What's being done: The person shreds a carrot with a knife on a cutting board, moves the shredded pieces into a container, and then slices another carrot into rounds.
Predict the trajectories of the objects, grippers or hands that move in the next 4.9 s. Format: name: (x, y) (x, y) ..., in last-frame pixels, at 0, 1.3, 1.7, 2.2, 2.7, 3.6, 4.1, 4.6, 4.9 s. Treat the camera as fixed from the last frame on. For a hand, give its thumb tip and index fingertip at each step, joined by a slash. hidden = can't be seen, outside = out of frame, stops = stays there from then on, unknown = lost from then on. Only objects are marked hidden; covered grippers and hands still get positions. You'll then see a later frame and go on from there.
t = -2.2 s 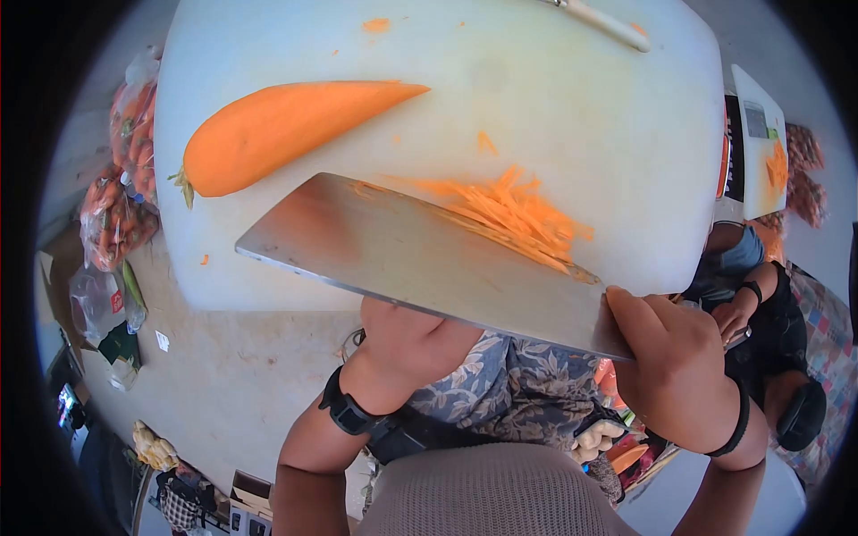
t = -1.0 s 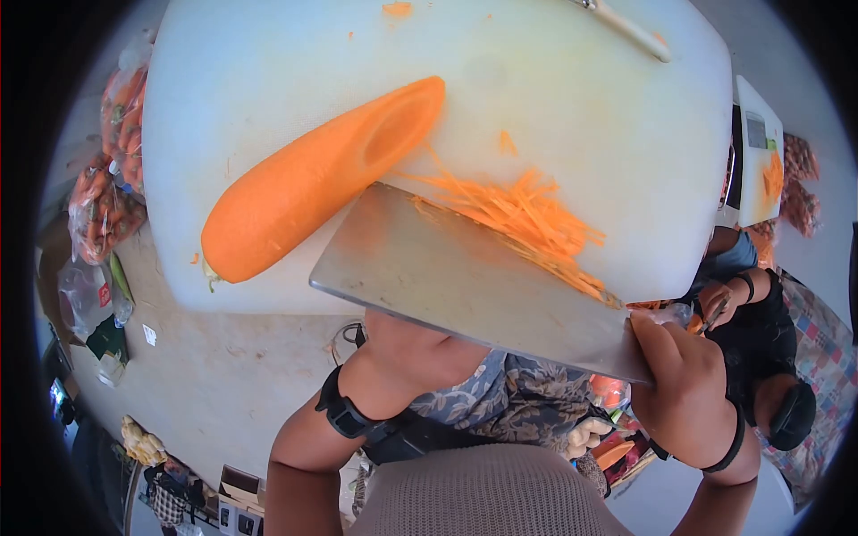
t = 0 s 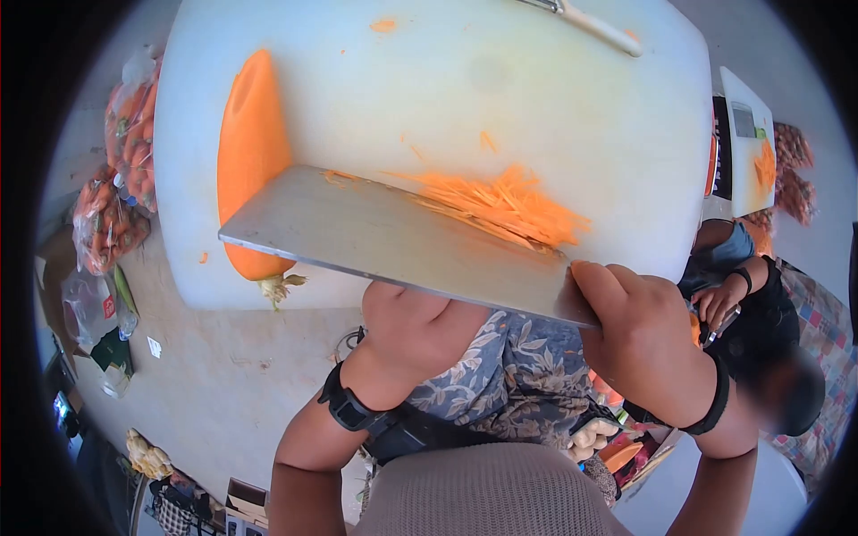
steel cleaver: (409, 245) (424, 232) (447, 238) (458, 177) (443, 161) (442, 181) (443, 132) (463, 268) (534, 233)
large peeled carrot: (255, 167) (247, 184) (247, 184) (247, 184) (247, 184) (247, 184) (247, 184) (248, 176) (257, 157)
pile of shredded carrot: (507, 206) (510, 206) (513, 208) (521, 212) (527, 208) (516, 210) (548, 217) (548, 217) (581, 225)
left hand: (469, 282)/(489, 264) (464, 278)/(485, 258) (466, 279)/(484, 259) (475, 272)/(490, 254) (478, 273)/(493, 252) (453, 273)/(468, 257) (450, 268)/(470, 255) (257, 228)/(191, 184) (295, 206)/(213, 157)
right hand: (596, 310)/(591, 288) (596, 316)/(588, 293) (605, 342)/(602, 321) (583, 322)/(591, 308) (561, 294)/(570, 282) (566, 332)/(582, 320) (535, 282)/(562, 288) (537, 355)/(545, 334) (580, 320)/(581, 301)

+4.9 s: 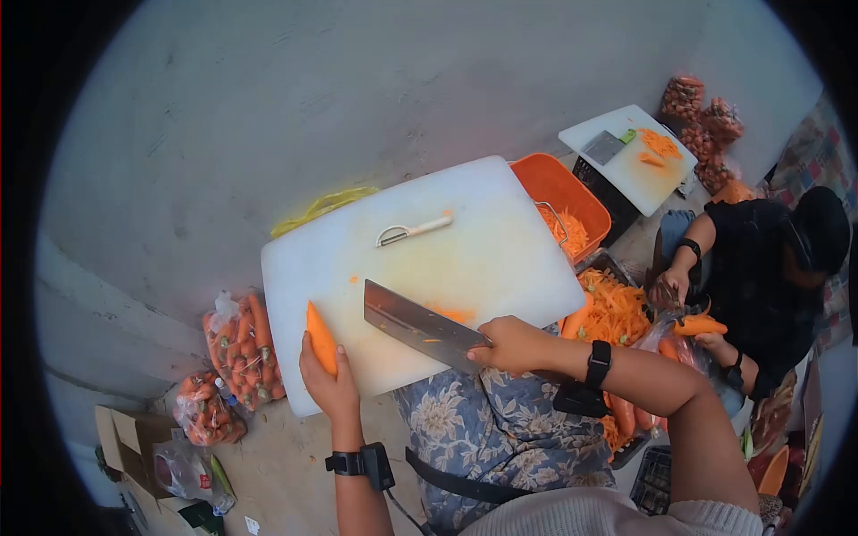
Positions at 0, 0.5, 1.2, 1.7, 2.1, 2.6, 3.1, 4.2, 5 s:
steel cleaver: (422, 327) (568, 203) (441, 305) (537, 237) (462, 297) (412, 320) (413, 358) (376, 337) (418, 356)
large peeled carrot: (322, 339) (324, 341) (325, 341) (390, 338) (396, 342) (398, 345) (398, 348) (392, 346) (403, 344)
pile of shredded carrot: (453, 315) (556, 230) (570, 232) (570, 232) (570, 232) hidden hidden hidden hidden
left hand: (339, 350)/(305, 335) (339, 357)/(309, 337) (342, 358)/(310, 338) (388, 366)/(375, 332) (390, 363)/(378, 331) (404, 360)/(401, 341) (406, 369)/(405, 357) (404, 350)/(402, 342) (405, 362)/(404, 349)
right hand: (471, 353)/(486, 350) (581, 241)/(585, 245) (477, 332)/(488, 338) (569, 277)/(575, 283) (516, 325)/(532, 322) (493, 338)/(489, 331) (508, 355)/(479, 332) (454, 341)/(449, 331) (501, 351)/(482, 330)

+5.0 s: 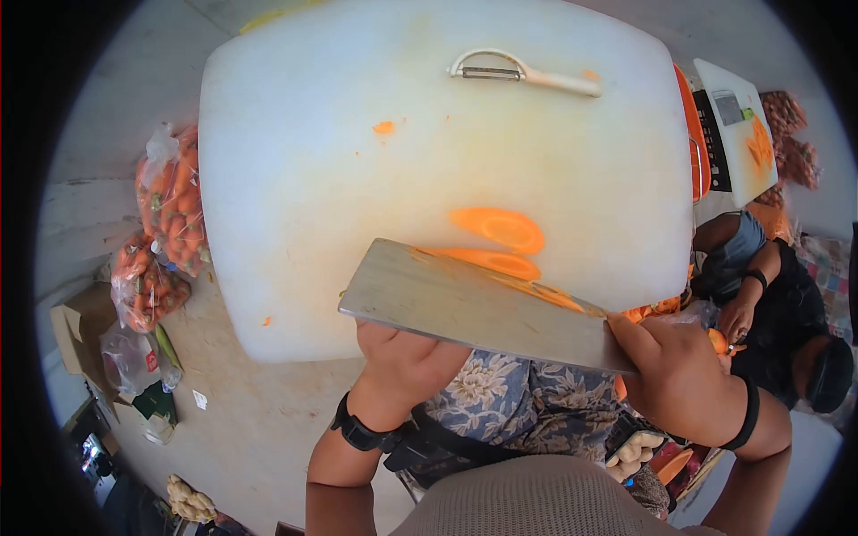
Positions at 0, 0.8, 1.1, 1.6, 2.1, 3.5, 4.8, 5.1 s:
steel cleaver: (483, 306) (425, 255) (465, 301) (457, 295) (401, 259) (426, 282) (465, 303) (449, 292)
large peeled carrot: (453, 268) (425, 286) (444, 267) (451, 258) (430, 286) (432, 276) (440, 264) (443, 267)
left hand: (460, 314)/(471, 302) (476, 301)/(477, 296) (453, 302)/(466, 288) (451, 312)/(468, 297) (463, 307)/(475, 302) stops
right hand: (622, 361)/(615, 323) (571, 323)/(567, 310) (616, 369)/(613, 356) (617, 360)/(620, 340) (549, 308)/(556, 293) (594, 348)/(595, 328) (610, 369)/(617, 358) (602, 359)/(611, 348)

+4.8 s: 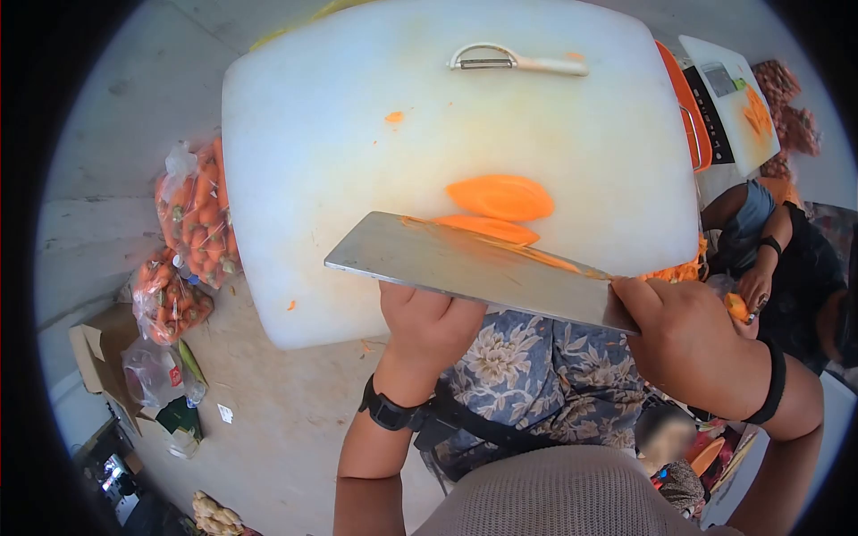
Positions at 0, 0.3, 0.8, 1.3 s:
steel cleaver: (480, 269) (464, 261) (408, 226) (432, 244)
large peeled carrot: (453, 234) (456, 236) (438, 251) (449, 244)
right hand: (629, 324)/(634, 310) (619, 312)/(625, 299) (558, 273)/(553, 253) (597, 306)/(598, 295)

